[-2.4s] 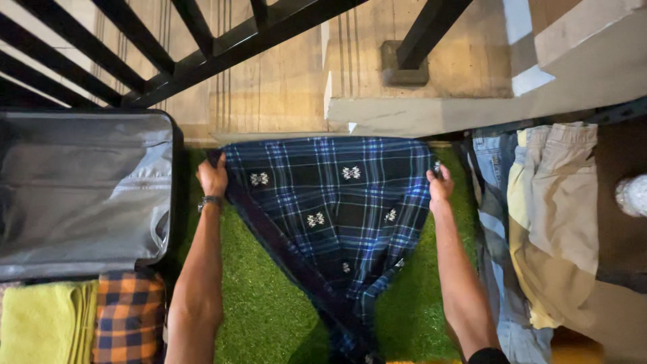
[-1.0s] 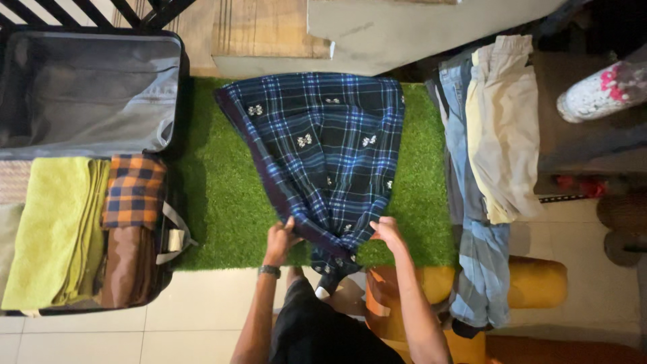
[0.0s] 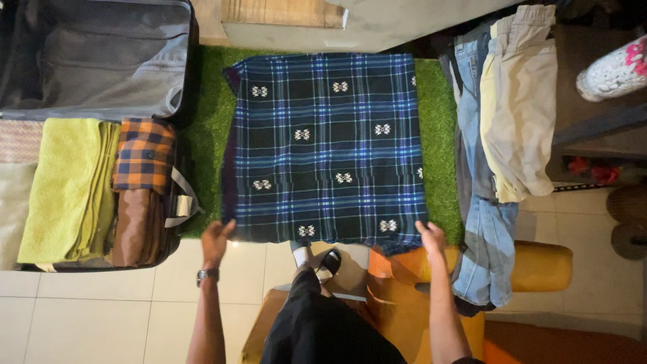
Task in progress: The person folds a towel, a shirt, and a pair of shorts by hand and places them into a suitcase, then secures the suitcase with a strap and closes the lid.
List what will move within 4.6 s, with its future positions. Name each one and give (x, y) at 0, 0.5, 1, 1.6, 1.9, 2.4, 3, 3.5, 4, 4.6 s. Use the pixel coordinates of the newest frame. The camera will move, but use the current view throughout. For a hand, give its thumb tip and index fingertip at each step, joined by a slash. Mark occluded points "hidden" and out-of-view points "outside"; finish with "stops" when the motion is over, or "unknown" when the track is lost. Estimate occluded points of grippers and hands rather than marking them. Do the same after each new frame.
blue plaid cloth: (326, 150) (326, 152) (330, 165) (330, 158) (330, 157) (326, 162) (325, 167) (323, 166) (320, 162) (322, 170)
left hand: (234, 222)/(230, 226) (225, 224)/(218, 233) (231, 232)/(222, 233) (222, 220)/(219, 221) (230, 205)/(216, 205) (228, 111)/(223, 116) (226, 88)/(221, 92) (237, 87)/(228, 84) (227, 72)/(220, 72) (234, 88)/(225, 83)
right hand: (414, 216)/(427, 216) (427, 225)/(434, 226) (422, 239)/(431, 248) (420, 229)/(432, 237) (425, 206)/(432, 208) (413, 121)/(428, 119) (415, 86)/(421, 88) (411, 87)/(415, 79) (410, 78)/(415, 76) (405, 85)/(416, 86)

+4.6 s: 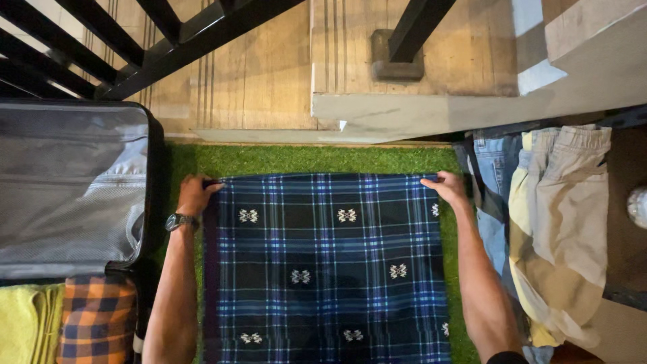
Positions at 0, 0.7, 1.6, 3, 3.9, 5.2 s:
blue plaid cloth: (326, 273) (325, 266) (330, 244) (327, 259) (330, 266) (328, 278)
left hand: (222, 186)/(211, 180) (213, 176)/(200, 172) (219, 152)/(209, 151) (211, 359)/(197, 351) outside (198, 357)/(196, 335)
right hand: (419, 179)/(430, 178) (429, 174)/(431, 174) (429, 152)/(439, 153) (440, 341)/(446, 328) (440, 352)/(453, 344) (449, 355)/(453, 331)

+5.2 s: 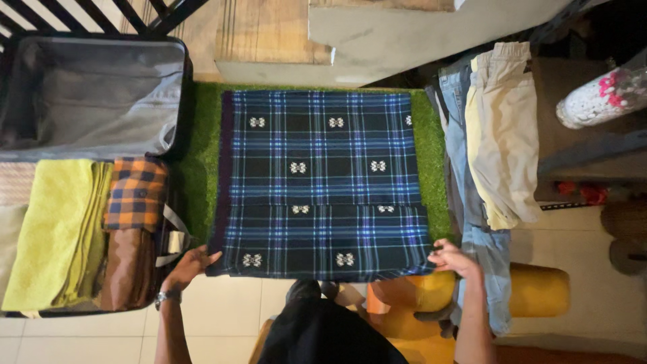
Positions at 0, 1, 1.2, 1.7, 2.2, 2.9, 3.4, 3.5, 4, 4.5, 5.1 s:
blue plaid cloth: (319, 188) (320, 161) (318, 159) stops
left hand: (209, 252)/(207, 240) (227, 195)/(212, 201) (230, 197)/(218, 191) (243, 212)/(248, 181) (223, 174)/(224, 168) (224, 112)/(218, 114) (225, 114)/(208, 116) (220, 128)/(209, 131) (206, 184)/(209, 188) (225, 209)/(210, 204) (219, 216)/(212, 214)
right hand: (425, 256)/(430, 243) (417, 198)/(426, 183) (420, 195)/(430, 178) (416, 185)/(411, 169) (417, 152)/(414, 145) (403, 104)/(414, 107) (405, 124)/(415, 128) (408, 132)/(418, 135) (417, 178)/(423, 174) (405, 193)/(421, 172) (406, 212)/(427, 193)

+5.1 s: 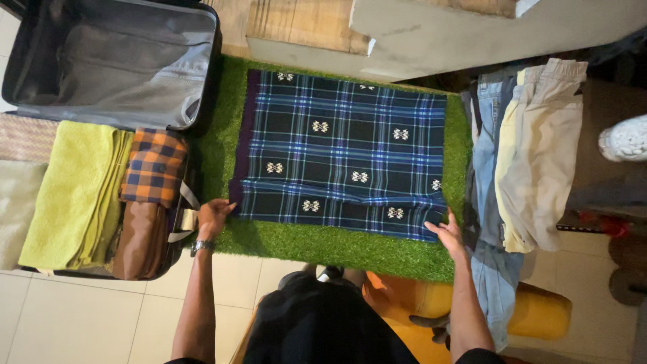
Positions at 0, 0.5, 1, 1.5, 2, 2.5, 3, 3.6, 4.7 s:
blue plaid cloth: (344, 155) (344, 156) (340, 158) (345, 162) (345, 164) (344, 163) (345, 162) (344, 180) (344, 163)
left hand: (236, 204)/(229, 200) (252, 212)/(250, 206) (233, 212)/(220, 200) (232, 217)/(222, 209) (240, 225)/(227, 212) (255, 243)/(261, 219) (247, 227)/(254, 213) (228, 184)/(230, 179) (256, 124)/(240, 119)
right hand: (426, 223)/(449, 204) (425, 222)/(446, 205) (431, 229)/(455, 207) (427, 239)/(449, 221) (427, 247)/(449, 225) (417, 261)/(411, 234) (432, 244)/(421, 231) (445, 222)/(446, 214) (440, 147)/(453, 150)

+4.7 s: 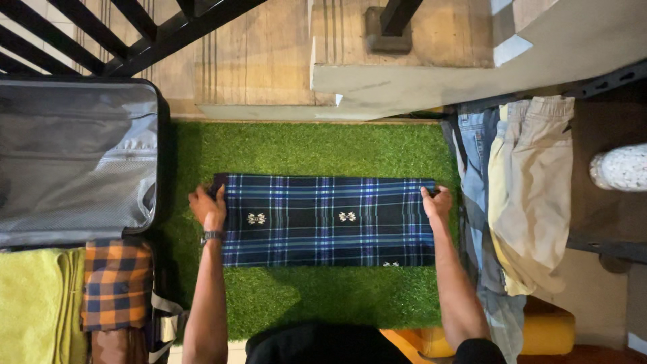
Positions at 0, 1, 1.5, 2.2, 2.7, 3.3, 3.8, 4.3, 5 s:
blue plaid cloth: (326, 220) (357, 220) (362, 220) (362, 221) (363, 220) (363, 219) (363, 219) (375, 221) (381, 220)
left hand: (224, 187)/(205, 184) (314, 228)/(300, 201) (329, 278)/(329, 243) (323, 281)/(331, 255) (317, 278)/(330, 254) (318, 265)/(320, 248) (322, 261)/(322, 247) (347, 245)/(346, 224) (365, 253)/(363, 234)
right hand: (422, 183)/(436, 183) (310, 216)/(305, 200) (336, 204)/(348, 190) (348, 205)/(356, 200) (347, 208)/(360, 201) (343, 210)/(359, 198) (341, 212)/(355, 214) (406, 206)/(409, 201) (424, 212)/(432, 207)

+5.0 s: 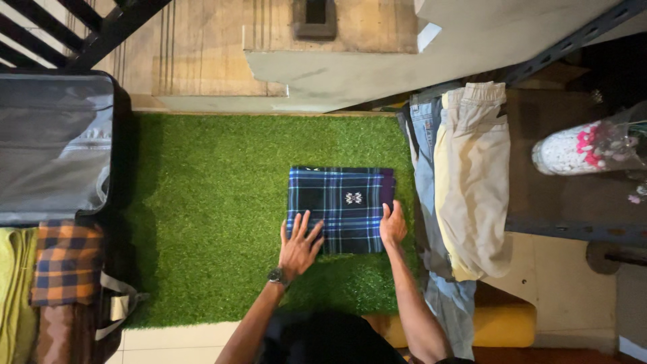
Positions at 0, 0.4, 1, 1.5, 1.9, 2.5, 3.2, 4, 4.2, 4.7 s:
blue plaid cloth: (341, 210) (343, 211) (343, 211) (341, 210) (338, 215) (213, 278) outside outside outside outside
left hand: (322, 242)/(322, 224) (321, 197)/(313, 176) (320, 205)/(308, 187) (293, 209)/(282, 203) (297, 216)/(296, 208) (158, 313)/(153, 294) outside outside outside outside
right hand: (385, 202)/(395, 199) (327, 198)/(336, 179) (359, 207)/(374, 188) (375, 209)/(389, 209) (371, 211)/(375, 199) (257, 241)/(260, 223) (23, 278)/(29, 253) outside outside outside

